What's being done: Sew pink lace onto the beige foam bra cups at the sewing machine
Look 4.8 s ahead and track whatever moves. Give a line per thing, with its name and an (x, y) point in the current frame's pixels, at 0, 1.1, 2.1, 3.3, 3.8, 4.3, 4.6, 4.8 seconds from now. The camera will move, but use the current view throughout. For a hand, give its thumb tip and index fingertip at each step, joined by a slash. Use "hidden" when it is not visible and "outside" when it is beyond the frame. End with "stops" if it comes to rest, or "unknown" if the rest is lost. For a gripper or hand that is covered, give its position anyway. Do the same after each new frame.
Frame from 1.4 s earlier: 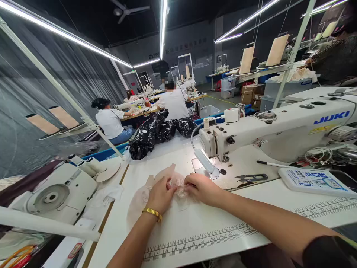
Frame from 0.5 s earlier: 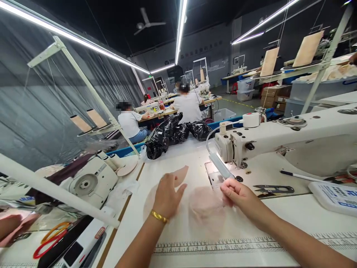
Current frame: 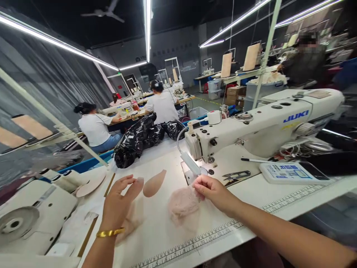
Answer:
pink lace piece: (185, 205) (171, 175) (167, 185) (166, 174) (174, 195) (166, 206) (173, 213) (171, 205)
beige foam bra cup: (134, 190) (176, 185) (197, 184) (197, 175) (184, 191) (185, 216) (190, 213) (192, 211)
left hand: (139, 181)/(139, 182) (180, 199)/(179, 205) (195, 186)/(202, 186) (195, 175)/(196, 178) (174, 197)/(175, 185) (177, 203)/(181, 200) (171, 194)/(177, 193) (181, 197)/(183, 190)
right hand: (193, 184)/(195, 190) (194, 192)/(189, 199) (209, 185)/(203, 192) (211, 177)/(209, 183) (191, 185)/(192, 175) (197, 215)/(197, 190) (199, 205)/(202, 183) (202, 203)/(204, 181)

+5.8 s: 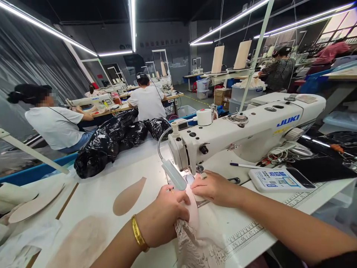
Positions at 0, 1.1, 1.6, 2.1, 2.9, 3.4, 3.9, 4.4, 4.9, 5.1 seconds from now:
pink lace piece: (196, 242) (193, 233) (193, 221) (194, 205) (183, 200) (186, 186) stops
beige foam bra cup: (192, 208) (185, 203) (185, 193) (187, 189) (184, 201) (189, 203) (189, 194) stops
left hand: (182, 227)/(183, 233) (179, 214)/(176, 220) unknown
right hand: (201, 188)/(197, 198) (199, 186)/(191, 195) (199, 199)/(197, 208) (204, 187)/(197, 192) (196, 200)/(186, 193) (201, 186)/(192, 192) unknown

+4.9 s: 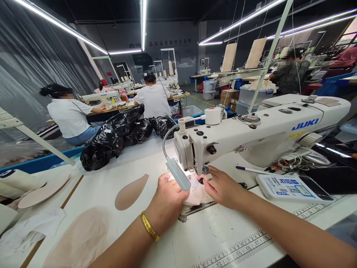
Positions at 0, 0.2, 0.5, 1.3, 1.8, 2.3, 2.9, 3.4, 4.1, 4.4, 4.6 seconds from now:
pink lace piece: (192, 186) (192, 186) (192, 186) (170, 172) (167, 171) (167, 171) (167, 171) (167, 171) (167, 171) hidden hidden
pink lace piece: (80, 237) (80, 237) (80, 237) (80, 237) (80, 237) (89, 263) outside outside (192, 259) outside outside
beige foam bra cup: (195, 194) (195, 194) (195, 194) (186, 183) (170, 175) (170, 175) (170, 175) (170, 175) (170, 175) hidden hidden
beige foam bra cup: (131, 194) (131, 194) (131, 194) (131, 194) (131, 194) (131, 194) (131, 194) (131, 194) (162, 245) (167, 250) (164, 237)
left hand: (178, 196)/(189, 197) (176, 197)/(188, 198) (177, 200)/(188, 199) (184, 196)/(186, 203) (178, 218)/(183, 212) outside (152, 245)/(149, 253) (154, 248)/(147, 245) (159, 237)/(153, 251) (179, 251)/(179, 216) (162, 240)/(160, 235)
right hand: (207, 181)/(213, 193) (207, 181)/(211, 193) (208, 183)/(207, 191) (207, 191)/(202, 198) (204, 192)/(197, 195) (186, 234)/(181, 238) (173, 225)/(173, 228) (165, 242)/(176, 225) (184, 205)/(182, 201) (182, 238)/(170, 214) (183, 235)/(169, 225)

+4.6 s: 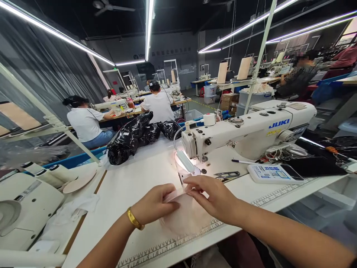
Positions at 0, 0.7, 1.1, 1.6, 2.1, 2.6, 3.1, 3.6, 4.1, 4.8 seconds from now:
pink lace piece: (189, 220) (169, 177) (168, 178) (166, 179) (169, 170) (169, 170) (165, 172) (164, 188) (176, 203) (169, 197)
beige foam bra cup: (177, 203) (191, 185) (193, 184) (192, 183) (189, 174) (190, 174) (189, 175) (177, 187) (189, 208) (188, 201)
left hand: (176, 202)/(174, 201) (185, 184)/(186, 192) (189, 183)/(191, 188) (191, 181)/(194, 186) (189, 176)/(193, 177) (189, 175)/(193, 178) (187, 174)/(191, 177) (194, 213)/(197, 206) (185, 211)/(185, 191) (175, 188)/(179, 183)
right hand: (190, 192)/(182, 184) (202, 181)/(198, 187) (203, 179)/(200, 185) (203, 180)/(197, 183) (203, 176)/(196, 180) (205, 176)/(197, 179) (205, 176)/(197, 178) (184, 186)/(184, 174) (192, 186)/(184, 178) (193, 197)/(194, 177)

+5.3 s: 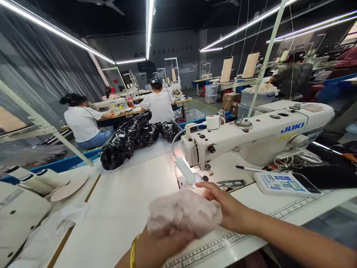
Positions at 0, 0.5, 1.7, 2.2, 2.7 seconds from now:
pink lace piece: (184, 212) (211, 226) (210, 219) (200, 213) (199, 203)
beige foam bra cup: (192, 208) (204, 202) (202, 195) (198, 189) (197, 183)
left hand: (189, 212)/(190, 202) (192, 215)/(200, 224) (190, 209)/(194, 214) (186, 198)/(186, 202) unknown
right hand: (203, 212)/(194, 191) (206, 185)/(205, 194) (210, 183)/(211, 194) unknown

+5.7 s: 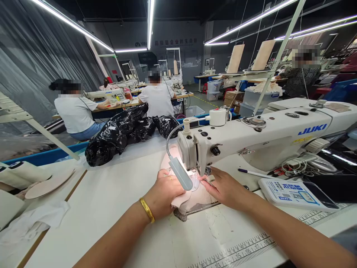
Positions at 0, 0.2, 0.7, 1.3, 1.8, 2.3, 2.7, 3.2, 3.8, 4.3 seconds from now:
pink lace piece: (166, 160) (166, 160) (166, 160) (166, 160) (166, 160) (164, 164) (121, 199) (147, 199) (147, 194) (121, 266)
pink lace piece: (187, 192) (187, 191) (186, 193) (177, 183) (172, 173) (163, 165) stops
beige foam bra cup: (166, 162) (166, 162) (166, 162) (166, 162) (166, 162) (165, 168) (125, 198) (168, 191) (161, 185) (145, 233)
beige foam bra cup: (191, 197) (191, 196) (191, 197) (186, 192) (185, 185) (166, 168) stops
right hand: (204, 181)/(201, 183) (205, 182)/(201, 183) (204, 184)/(200, 185) (209, 204)/(209, 212) (205, 192)/(202, 198) (204, 185)/(203, 191) (203, 186)/(202, 191) (203, 184)/(201, 190) (204, 185)/(202, 191) (178, 236)/(162, 204)

